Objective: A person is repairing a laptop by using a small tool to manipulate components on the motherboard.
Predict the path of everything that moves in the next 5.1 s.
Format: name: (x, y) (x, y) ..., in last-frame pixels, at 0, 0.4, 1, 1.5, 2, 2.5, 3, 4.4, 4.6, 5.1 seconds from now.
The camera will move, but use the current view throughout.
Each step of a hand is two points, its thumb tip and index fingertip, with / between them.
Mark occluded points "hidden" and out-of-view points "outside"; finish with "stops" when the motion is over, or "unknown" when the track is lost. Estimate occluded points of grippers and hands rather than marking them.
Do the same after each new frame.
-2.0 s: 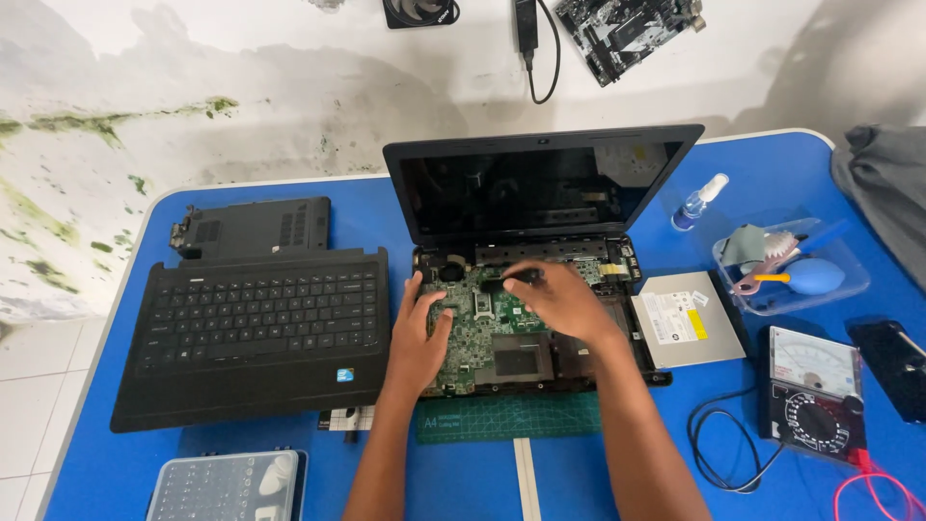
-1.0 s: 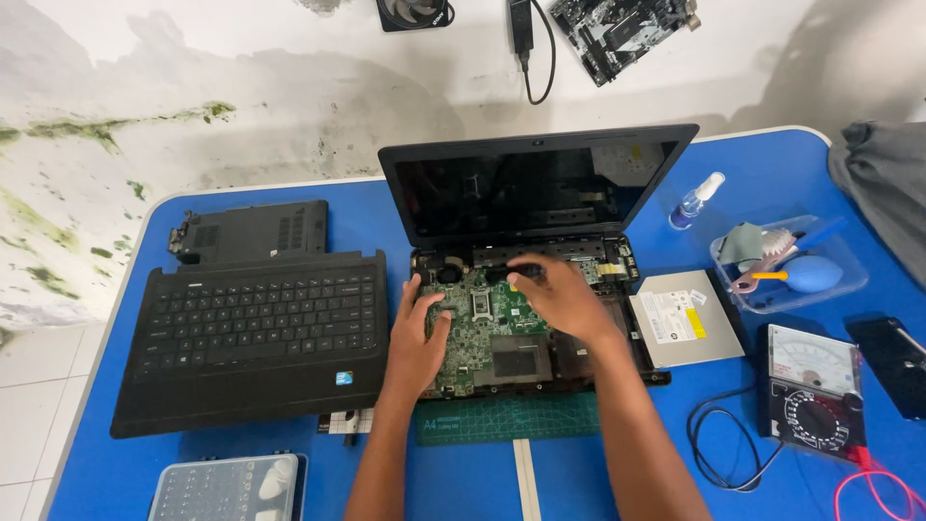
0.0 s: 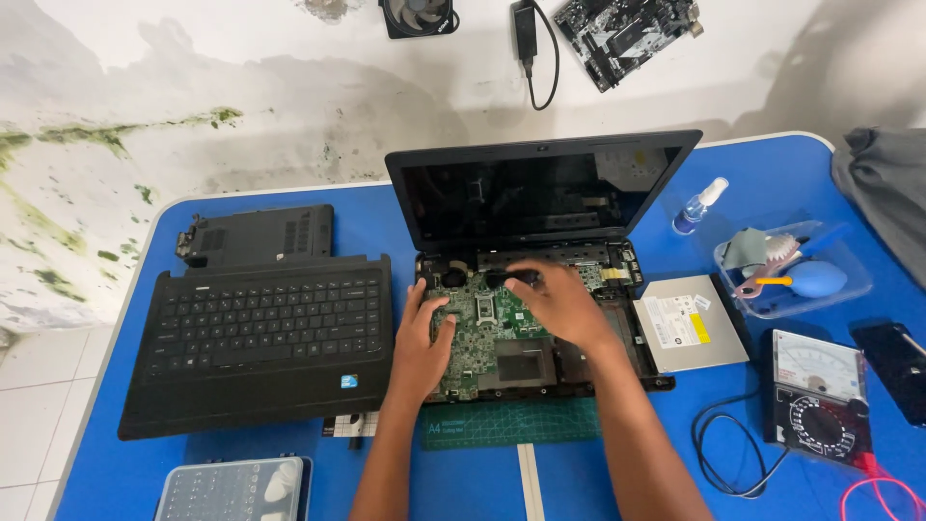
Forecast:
small black cleaning brush: (515, 278) (509, 281) (500, 295) (506, 282) (489, 299) (485, 281) (468, 312) (458, 300) (462, 302) (459, 315)
left hand: (451, 318)/(452, 299) (452, 321)/(452, 301) (452, 318)/(452, 301) (452, 318)/(453, 301) (451, 314)/(450, 295) (442, 306)/(441, 290) (440, 304)/(440, 289) (452, 303)/(416, 290) (449, 302)/(423, 285) (424, 302)/(427, 282)
right hand: (514, 285)/(506, 274) (507, 289)/(500, 276) (497, 300)/(489, 292) (505, 291)/(496, 279) (491, 306)/(482, 296) (492, 293)/(484, 276) (465, 323)/(458, 308) (459, 314)/(448, 293) (466, 317)/(453, 295) (464, 325)/(452, 305)

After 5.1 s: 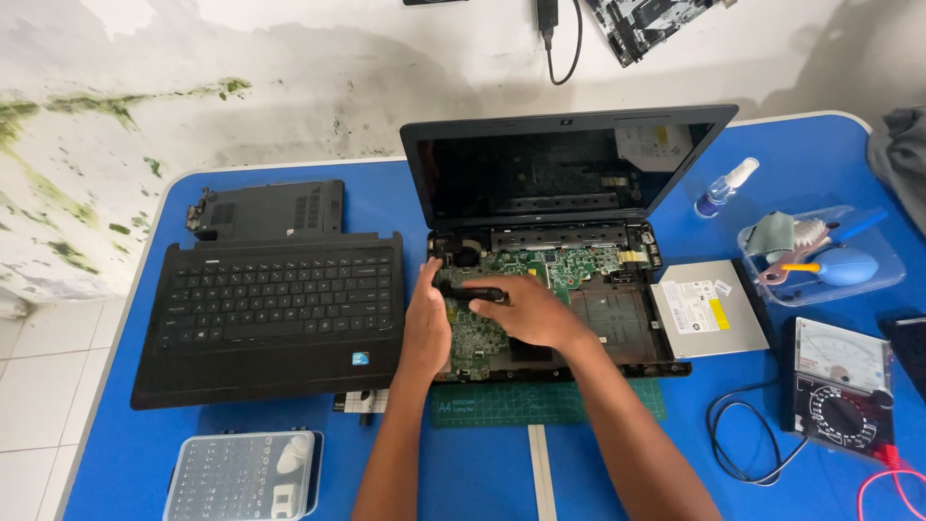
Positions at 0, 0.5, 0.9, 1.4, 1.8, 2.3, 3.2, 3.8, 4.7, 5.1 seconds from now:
small black cleaning brush: (472, 294) (481, 301) (479, 326) (471, 333) (466, 309) (461, 318) (473, 348) (470, 342) (493, 337) (490, 313)
left hand: (437, 280)/(440, 260) (420, 286)/(439, 257) (412, 285)/(446, 262) (396, 281)/(449, 264) (394, 280)/(451, 264) (394, 279)/(451, 264) (399, 279)/(452, 267) stops
right hand: (477, 304)/(465, 284) (488, 310)/(473, 291) (486, 332)/(474, 320) (475, 348)/(462, 331) (467, 321)/(455, 302) (459, 332)/(443, 314) (467, 352)/(452, 340) (464, 353)/(444, 343) (486, 339)/(487, 353) (485, 303)/(482, 316)

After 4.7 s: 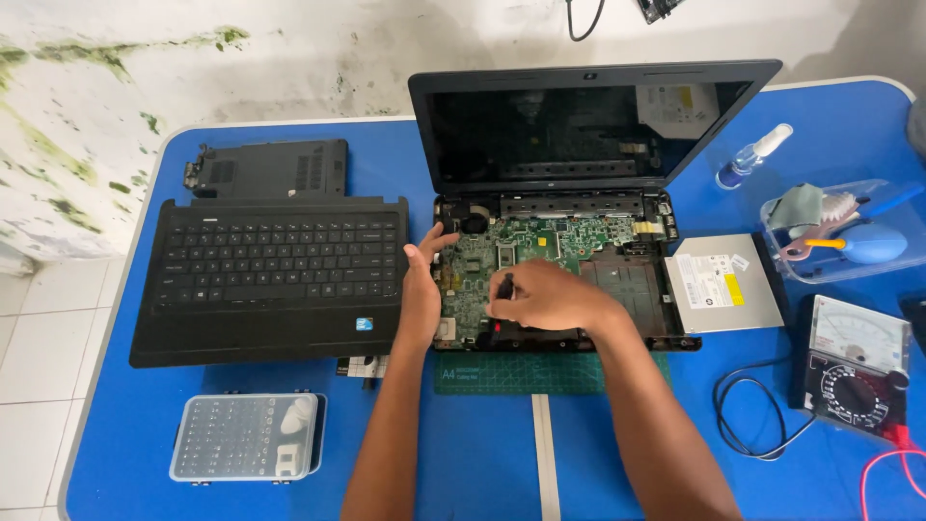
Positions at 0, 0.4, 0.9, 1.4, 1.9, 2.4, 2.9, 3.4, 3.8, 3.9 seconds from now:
small black cleaning brush: (501, 305) (499, 281) (524, 283) (508, 290) (489, 270) (482, 293) (482, 279) (495, 263) (490, 266) (488, 254)
right hand: (493, 307)/(494, 322) (493, 270)/(490, 284) (515, 278)/(515, 288) (494, 285)/(494, 294) (484, 275)/(478, 282) (474, 294)/(471, 298) (478, 273)/(483, 293) (481, 251)/(508, 284) (485, 262)/(489, 275) (485, 252)/(482, 246)

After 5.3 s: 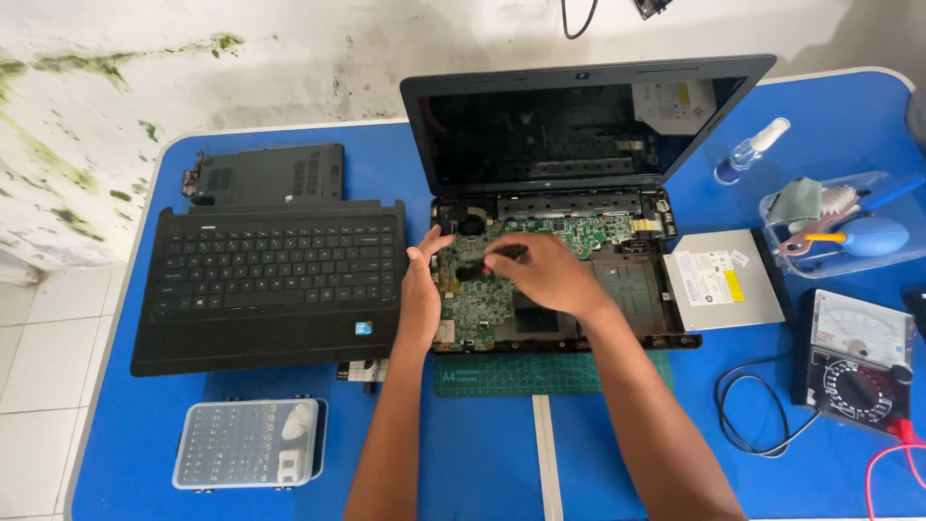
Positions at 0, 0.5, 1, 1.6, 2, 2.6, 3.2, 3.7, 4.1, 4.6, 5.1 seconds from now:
small black cleaning brush: (491, 263) (511, 238) (505, 238) (486, 242) (474, 244) (463, 254) (462, 240) (466, 230) (465, 223) (487, 218) (496, 220)
left hand: (411, 242)/(455, 232) (412, 244)/(457, 234) (412, 245)/(452, 231) (407, 249)/(415, 223) (408, 249)/(414, 222) (411, 248)/(422, 224) (412, 246)/(425, 220) (414, 245)/(426, 218) stops
right hand: (487, 257)/(481, 256) (513, 248)/(508, 238) (506, 250)/(500, 236) (486, 256)/(481, 241) (475, 255)/(464, 234) (467, 263)/(465, 249) (466, 252)/(462, 232) (468, 242)/(461, 214) (465, 239)/(464, 212) (486, 228)/(488, 206) (495, 228)/(496, 215)

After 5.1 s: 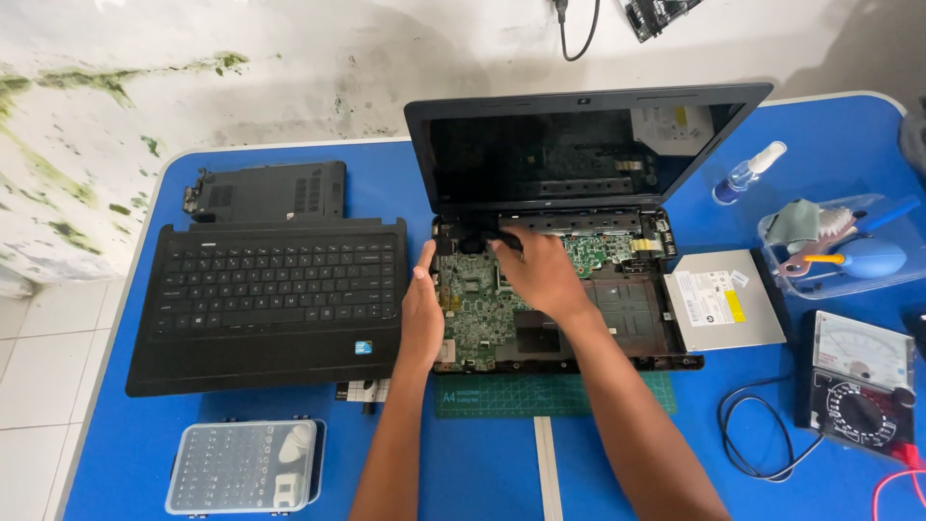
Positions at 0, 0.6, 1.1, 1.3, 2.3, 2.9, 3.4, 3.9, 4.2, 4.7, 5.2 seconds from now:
small black cleaning brush: (496, 239) (500, 231) (495, 242) (495, 240) (510, 237) (507, 247) (493, 263) (502, 260) (508, 269) (526, 234) (563, 225)
right hand: (496, 247)/(497, 233) (504, 239)/(502, 224) (508, 251)/(506, 258) (508, 250)/(506, 255) (514, 238)/(512, 235) (506, 252)/(502, 251) (491, 259)/(486, 259) (502, 251)/(501, 264) (509, 262)/(505, 275) (533, 231)/(525, 224) (560, 223)/(559, 226)

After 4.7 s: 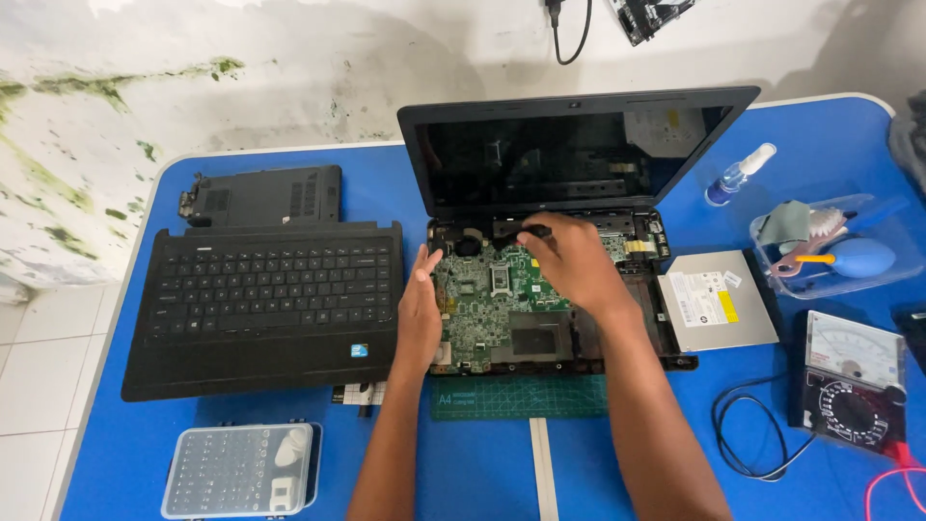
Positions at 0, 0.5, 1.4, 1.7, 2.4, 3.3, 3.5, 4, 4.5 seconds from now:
small black cleaning brush: (521, 237) (557, 229) (557, 229) (538, 240) (519, 245) (565, 228) (568, 236) (539, 257) (539, 255)
right hand: (528, 235)/(519, 228) (554, 227)/(553, 230) (547, 242)/(556, 243) (530, 249)/(533, 262) (513, 248)/(509, 257) (559, 234)/(570, 239) (562, 245)/(569, 250) (530, 254)/(534, 269) (532, 249)/(533, 263)

